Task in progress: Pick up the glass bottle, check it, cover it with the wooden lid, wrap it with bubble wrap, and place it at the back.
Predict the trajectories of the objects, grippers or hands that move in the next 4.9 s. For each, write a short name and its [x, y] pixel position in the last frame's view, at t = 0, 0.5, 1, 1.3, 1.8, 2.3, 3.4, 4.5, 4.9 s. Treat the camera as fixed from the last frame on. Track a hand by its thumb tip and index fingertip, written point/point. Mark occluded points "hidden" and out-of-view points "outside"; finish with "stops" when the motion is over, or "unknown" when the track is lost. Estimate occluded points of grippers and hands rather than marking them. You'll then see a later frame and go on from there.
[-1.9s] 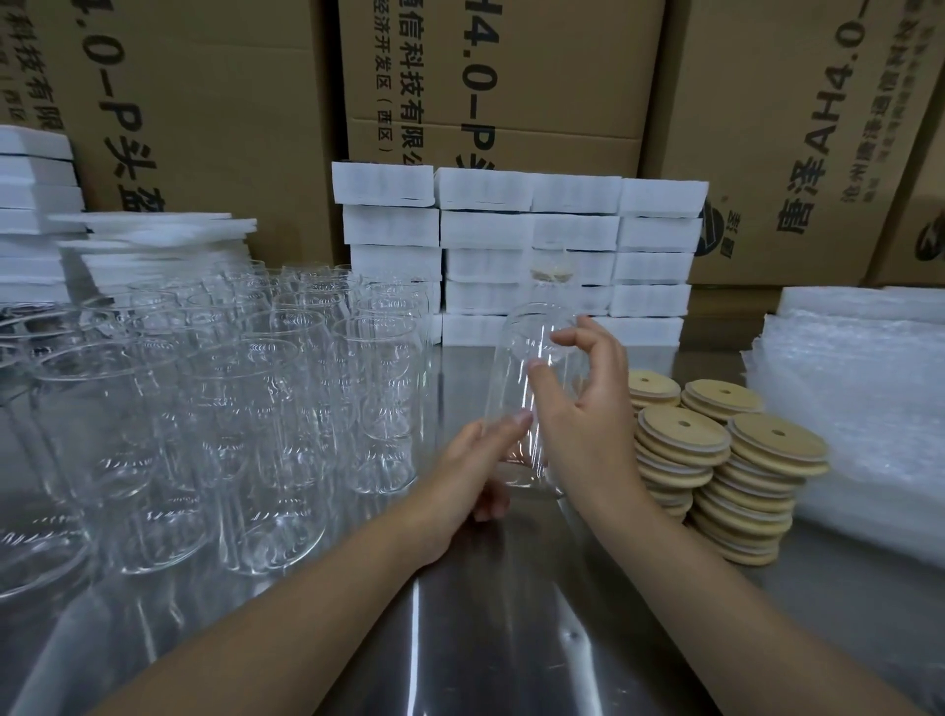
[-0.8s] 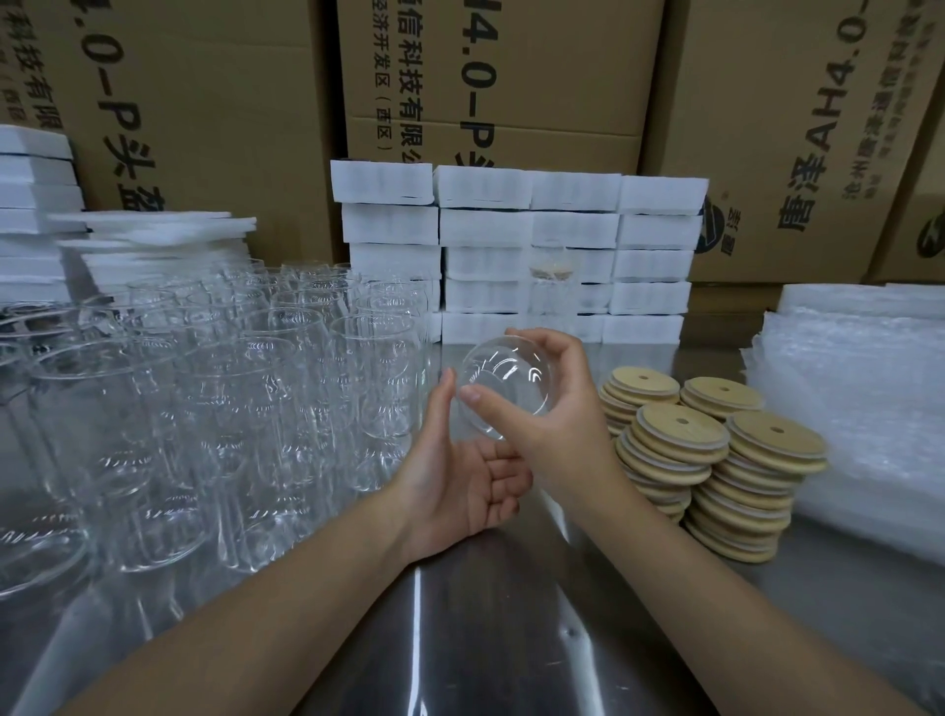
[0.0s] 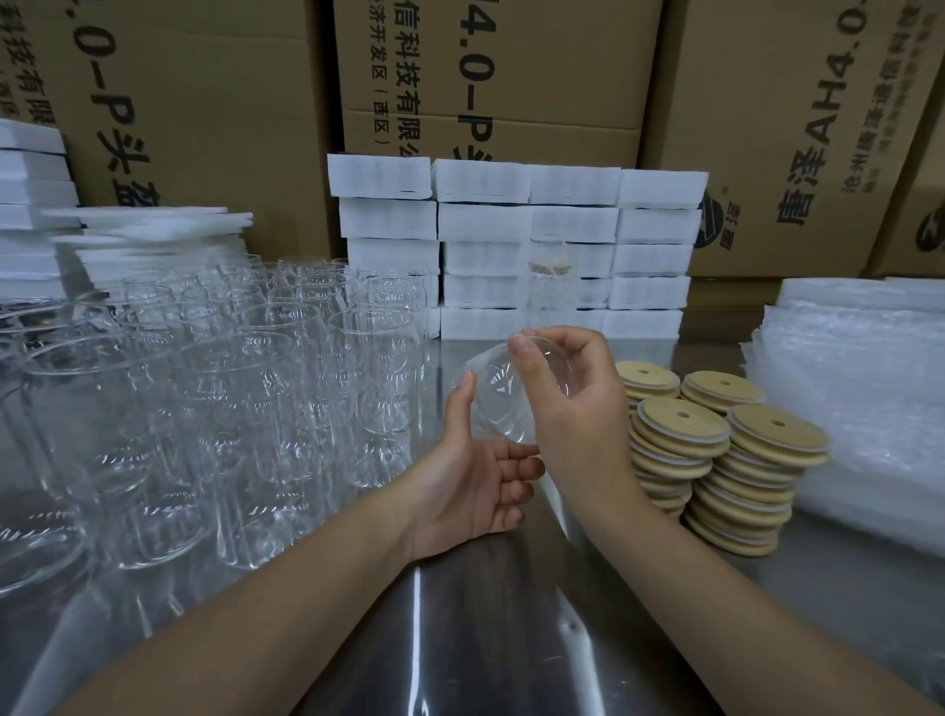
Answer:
clear glass bottle: [514, 388] [514, 388] [519, 391] [518, 382] [501, 372] [508, 369] [544, 361] stops
left hand: [470, 371]/[550, 464] [471, 372]/[555, 463] [474, 380]/[556, 425] [467, 382]/[518, 396] [530, 417]/[503, 384] [546, 410]/[492, 372] [562, 406]/[525, 378] [490, 380]/[526, 391] [520, 393]/[518, 387]
right hand: [514, 340]/[529, 335] [542, 333]/[531, 335] [560, 346]/[530, 335] [571, 363]/[547, 331] [540, 345]/[539, 321] [533, 354]/[538, 303] [528, 339]/[594, 273] [541, 330]/[614, 284] [535, 328]/[623, 279]

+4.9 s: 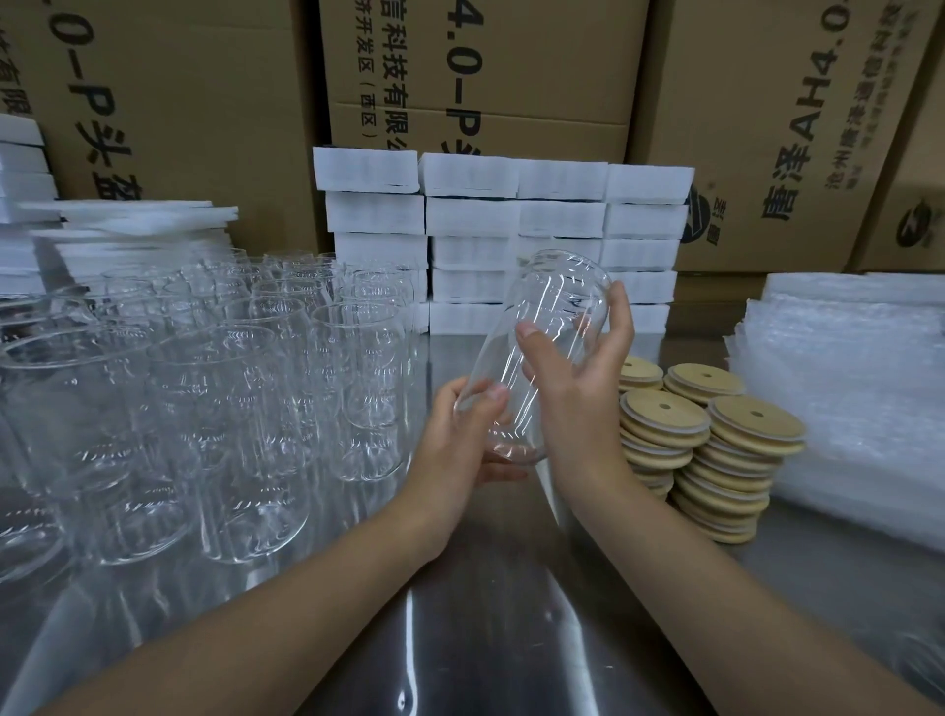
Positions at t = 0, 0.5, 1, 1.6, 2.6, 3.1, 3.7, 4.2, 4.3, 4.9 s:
clear glass bottle: [534, 356] [536, 358] [531, 363] [475, 389] [480, 390] [515, 394] [512, 399] [511, 400] [509, 402] [494, 394]
round wooden lid: [664, 410] [664, 410] [664, 410] [664, 410] [570, 346] [547, 272] [512, 309] [514, 317] [528, 318] [512, 302]
bubble wrap bag: [849, 372] [849, 372] [849, 372] [849, 372] [849, 372] [849, 372] [849, 372] [849, 372] [849, 372] [869, 383]
left hand: [504, 385]/[502, 380] [465, 359]/[523, 398] [469, 376]/[498, 386] [515, 405]/[479, 378] [516, 408]/[472, 369] [547, 450]/[489, 372] [545, 448]/[487, 376] [542, 444]/[485, 376] [546, 443]/[482, 374] [534, 427]/[469, 361]
right hand: [519, 321]/[606, 272] [534, 321]/[577, 298] [490, 338]/[591, 281] [512, 333]/[521, 302] [559, 291]/[568, 278] [559, 269]/[589, 295] [523, 313]/[517, 289] [537, 308]/[521, 289] [595, 279]/[573, 271] [821, 332]/[845, 347]

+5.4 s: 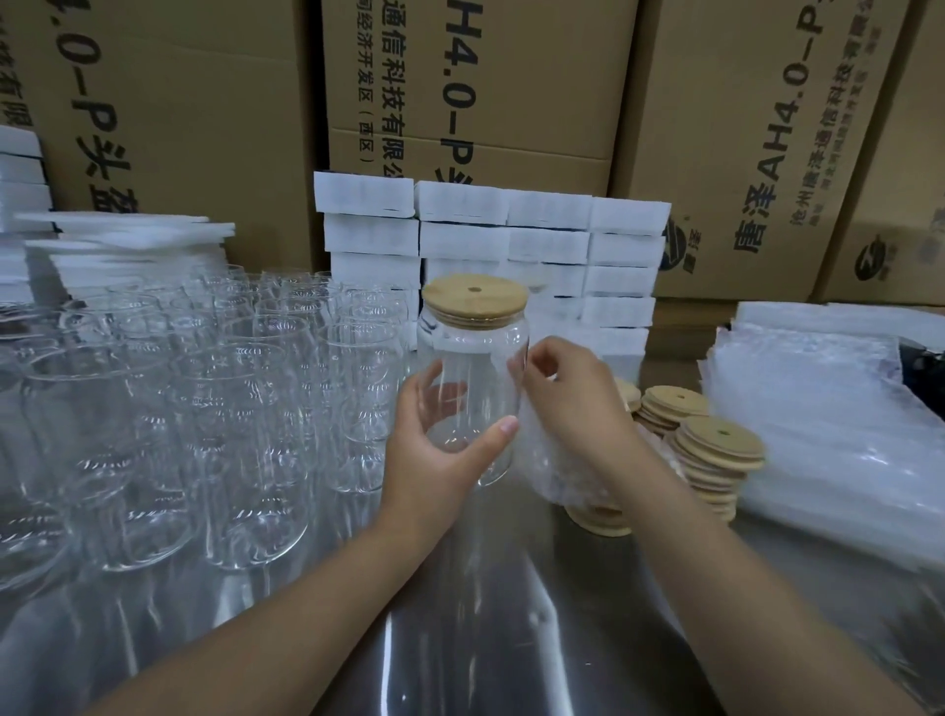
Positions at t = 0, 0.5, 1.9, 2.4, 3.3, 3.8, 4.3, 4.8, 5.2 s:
clear glass bottle: [471, 388] [471, 381] [441, 362] [437, 363] [441, 368] [468, 377] [493, 377] [512, 371] [549, 350]
round wooden lid: [474, 298] [478, 298] [430, 267] [420, 266] [417, 268] [477, 290] [516, 312] [549, 305] [627, 290]
bubble wrap bag: [579, 458] [518, 473] [520, 490] [516, 437] [524, 448] [497, 435] [487, 428] [487, 423] [507, 423]
left hand: [512, 428]/[450, 360] [514, 420]/[443, 346] [491, 403]/[421, 332] [486, 396]/[416, 329] [487, 396]/[439, 347] [519, 416]/[444, 350] [521, 436]/[456, 351] [525, 441]/[468, 342] [525, 426]/[476, 367]
right hand: [513, 352]/[515, 371] [514, 409]/[479, 404] [487, 443]/[472, 462] [433, 482]/[442, 453] [490, 397]/[488, 415] [518, 380]/[486, 379] [451, 410]/[498, 351] [467, 395]/[526, 348] [529, 349]/[574, 330]

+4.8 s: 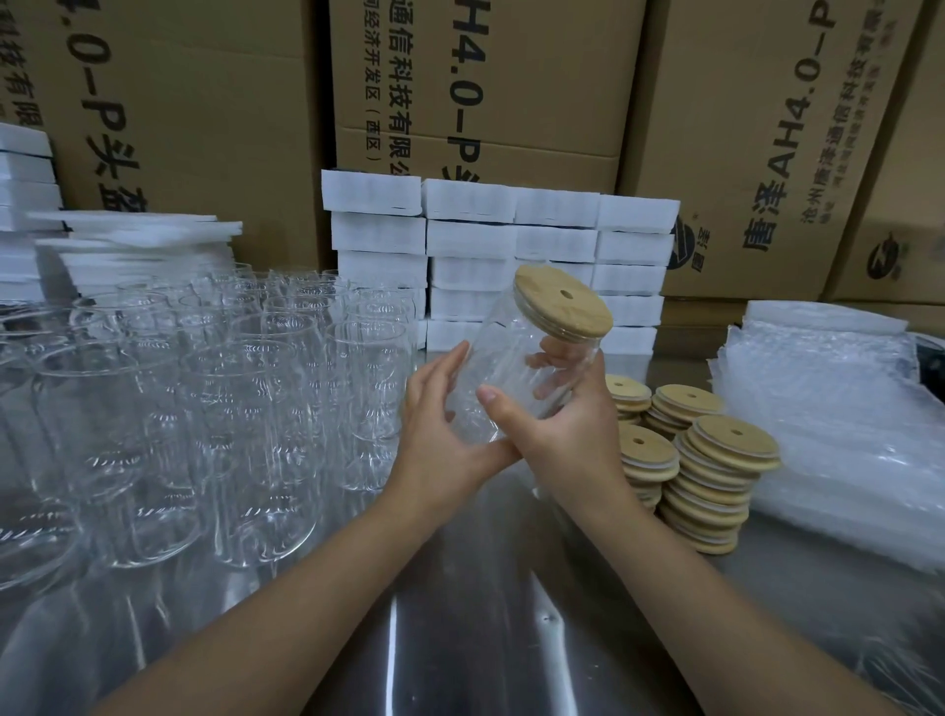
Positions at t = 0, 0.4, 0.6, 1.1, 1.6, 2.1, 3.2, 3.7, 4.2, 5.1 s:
clear glass bottle: [523, 369] [560, 348] [564, 345] [566, 355] [556, 366] [554, 364] [523, 378] [526, 388] [497, 394] [504, 391]
round wooden lid: [563, 301] [642, 286] [645, 283] [635, 282] [604, 278] [620, 276] [543, 299] [543, 312] [491, 321] [525, 339]
bubble wrap bag: [499, 421] [519, 421] [520, 421] [518, 417] [509, 418] [513, 408] [520, 385] [526, 377] [504, 383] [504, 386]
left hand: [536, 440]/[478, 340] [536, 425]/[486, 365] [484, 411]/[476, 362] [462, 394]/[461, 356] [546, 448]/[481, 324] [557, 479]/[459, 352] [557, 470]/[466, 340] [537, 465]/[486, 390] [530, 440]/[462, 371] [534, 450]/[446, 336]
right hand: [478, 393]/[537, 346] [541, 346]/[586, 328] [544, 343]/[585, 324] [539, 350]/[589, 328] [524, 360]/[577, 333] [535, 354]/[580, 333] [491, 387]/[540, 320] [504, 369]/[574, 280] [474, 400]/[557, 292] [482, 410]/[502, 295]

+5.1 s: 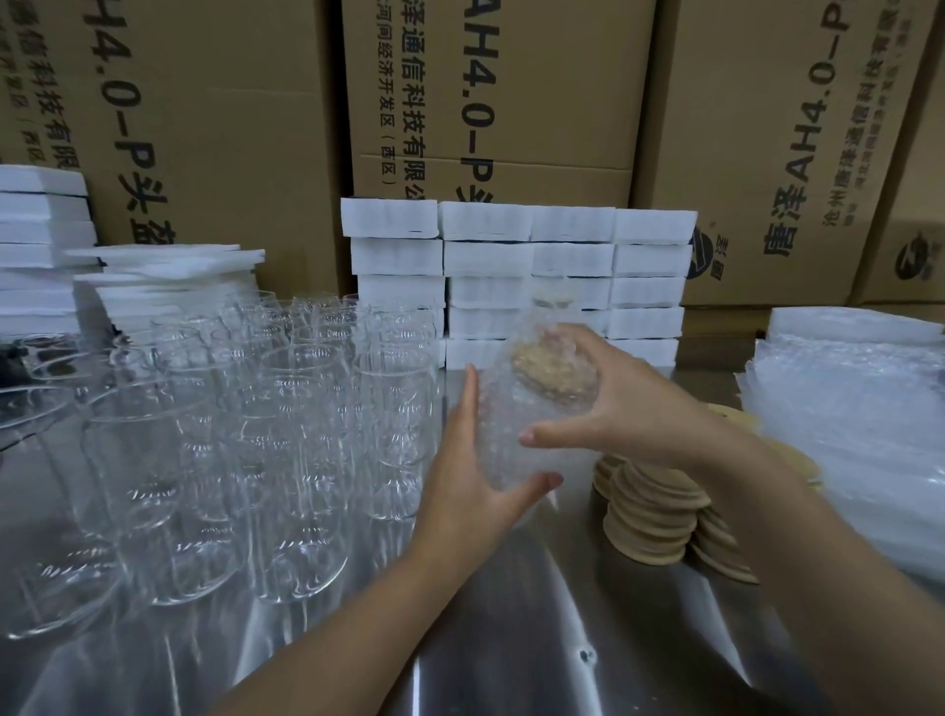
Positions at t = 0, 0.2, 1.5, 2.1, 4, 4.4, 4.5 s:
clear glass bottle: [532, 418] [525, 388] [538, 357] [559, 356] stops
round wooden lid: [552, 368] [539, 319] hidden [563, 311] stops
bubble wrap bag: [532, 413] [526, 381] [539, 354] [559, 348] stops
clear glass bottle: [399, 434] [399, 434] [399, 434] [416, 434] [485, 436] [495, 445] [496, 445]
left hand: [563, 477]/[472, 364] [559, 459]/[455, 361] [576, 535]/[581, 466] [560, 516]/[562, 480] [535, 474]/[490, 426] [511, 466]/[458, 438] [500, 457]/[448, 451]
right hand: [512, 440]/[527, 323] [513, 371]/[533, 290] [527, 294]/[531, 269] [411, 428]/[462, 419] [437, 473]/[484, 387] [446, 445]/[502, 396] [453, 435]/[504, 396]

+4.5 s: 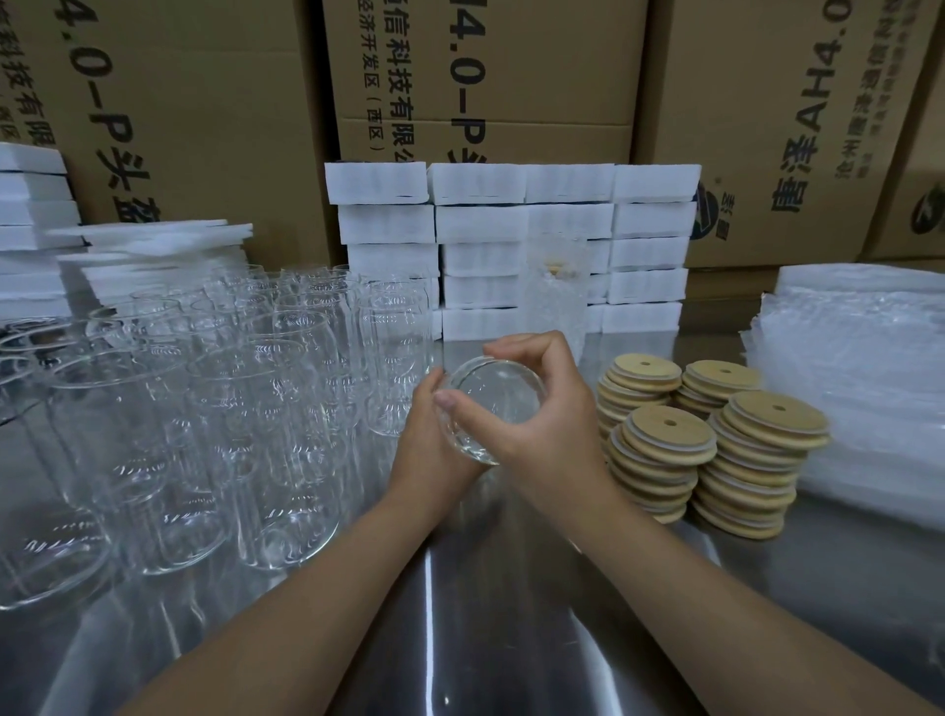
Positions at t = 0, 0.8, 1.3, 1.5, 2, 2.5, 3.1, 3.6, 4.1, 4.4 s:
clear glass bottle: [490, 409] [480, 384] [464, 379] [466, 380] [491, 376] [502, 390] [488, 401] [489, 392] [493, 390] [507, 393]
left hand: [492, 420]/[442, 419] [521, 443]/[471, 375] [509, 435]/[457, 383] [501, 431]/[446, 380] [503, 423]/[447, 405] [528, 420]/[496, 380] [457, 363]/[522, 434] [439, 363]/[524, 451] [445, 365]/[531, 446] [456, 374]/[534, 463]
right hand: [438, 395]/[492, 353] [524, 352]/[490, 317] [477, 395]/[481, 312] [450, 403]/[476, 314] [450, 387]/[506, 320] [548, 344]/[545, 320] [525, 351]/[500, 352] [463, 383]/[497, 335] [434, 407]/[500, 336] [456, 378]/[514, 342]

